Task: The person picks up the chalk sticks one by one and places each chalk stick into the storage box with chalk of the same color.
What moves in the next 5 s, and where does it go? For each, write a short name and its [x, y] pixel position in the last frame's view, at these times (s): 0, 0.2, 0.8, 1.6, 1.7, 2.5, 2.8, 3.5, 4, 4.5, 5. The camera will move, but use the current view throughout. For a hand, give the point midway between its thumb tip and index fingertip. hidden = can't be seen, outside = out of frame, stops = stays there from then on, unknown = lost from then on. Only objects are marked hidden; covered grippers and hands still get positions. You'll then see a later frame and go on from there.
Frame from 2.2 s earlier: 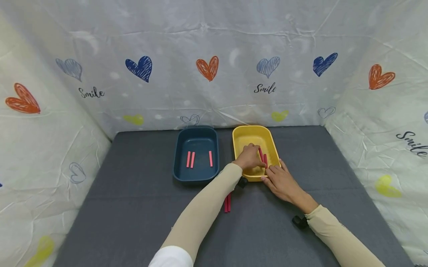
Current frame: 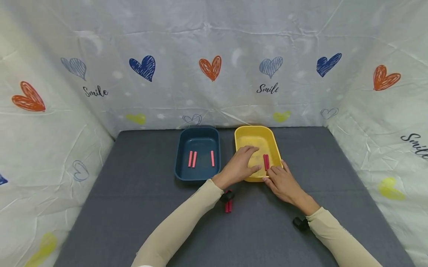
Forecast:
dark red chalk stick: [227, 205] [227, 205] [227, 205] [227, 205] [227, 205] [227, 205] [227, 205] [226, 201] [225, 201] [224, 199] [226, 188]
left hand: [246, 157] [244, 161] [234, 170] [219, 187] [218, 188] [215, 197] [214, 198] [215, 200] [214, 200] [213, 198] [215, 187]

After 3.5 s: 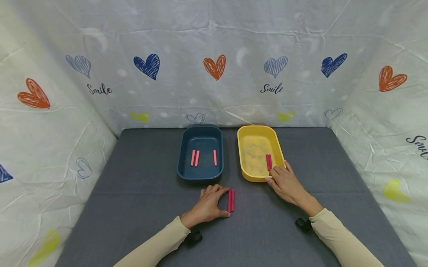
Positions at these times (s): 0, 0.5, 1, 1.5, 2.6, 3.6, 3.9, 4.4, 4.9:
dark red chalk stick: [229, 201] [228, 201] [227, 198] [229, 187] [243, 159] [262, 151] [263, 152] stops
left hand: [217, 199] [217, 199] [216, 197] [218, 186] [231, 159] [249, 152] [250, 152] stops

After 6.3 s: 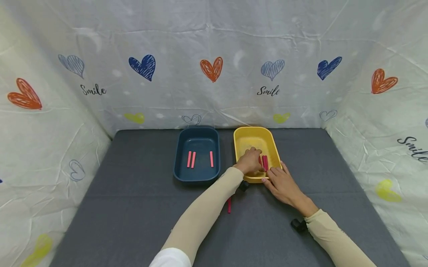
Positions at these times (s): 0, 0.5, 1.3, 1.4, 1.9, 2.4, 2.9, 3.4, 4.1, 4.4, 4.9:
left hand: [250, 160] [249, 157] [242, 162] [242, 162] [240, 169] [235, 176] [230, 185] [224, 192] [217, 195] [215, 196] [214, 198]

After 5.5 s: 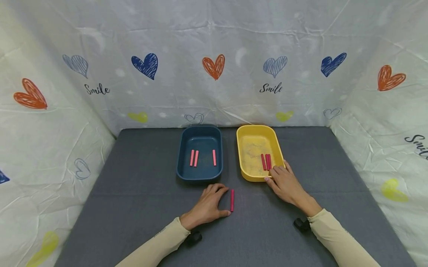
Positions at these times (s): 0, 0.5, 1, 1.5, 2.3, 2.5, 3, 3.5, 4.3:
dark red chalk stick: [232, 200] [232, 201] [232, 201] [232, 202] [232, 192] [232, 187] [233, 173] [239, 164] [250, 153]
left hand: [217, 198] [219, 197] [220, 199] [220, 200] [220, 191] [220, 186] [220, 173] [226, 164] [236, 153]

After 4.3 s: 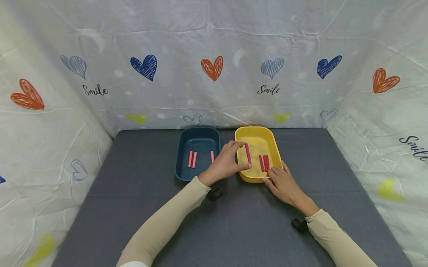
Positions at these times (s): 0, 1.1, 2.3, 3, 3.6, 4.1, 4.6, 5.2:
dark red chalk stick: [248, 154] [254, 153] [258, 159] [258, 161] stops
left hand: [235, 154] [241, 153] [244, 160] [244, 161] [245, 158] [241, 160] [236, 166] [231, 171]

